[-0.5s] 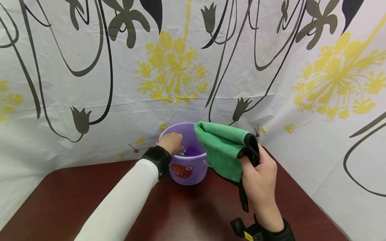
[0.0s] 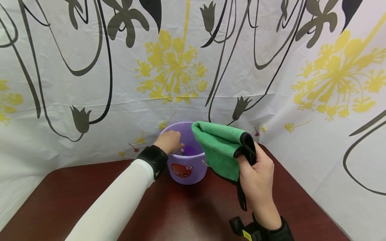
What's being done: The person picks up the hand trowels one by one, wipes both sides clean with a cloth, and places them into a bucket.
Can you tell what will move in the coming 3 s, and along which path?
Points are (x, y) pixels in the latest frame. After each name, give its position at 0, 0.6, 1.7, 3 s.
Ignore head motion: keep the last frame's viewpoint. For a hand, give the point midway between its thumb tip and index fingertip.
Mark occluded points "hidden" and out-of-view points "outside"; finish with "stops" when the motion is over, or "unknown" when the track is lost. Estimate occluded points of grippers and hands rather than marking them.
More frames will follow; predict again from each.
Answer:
green cloth with black trim: (223, 150) (222, 150) (229, 150) (234, 165)
purple trowel with pink handle: (186, 151) (182, 151) (176, 150) (176, 150)
left hand: (183, 146) (183, 145) (152, 161) (146, 185)
right hand: (242, 150) (241, 150) (246, 148) (246, 162)

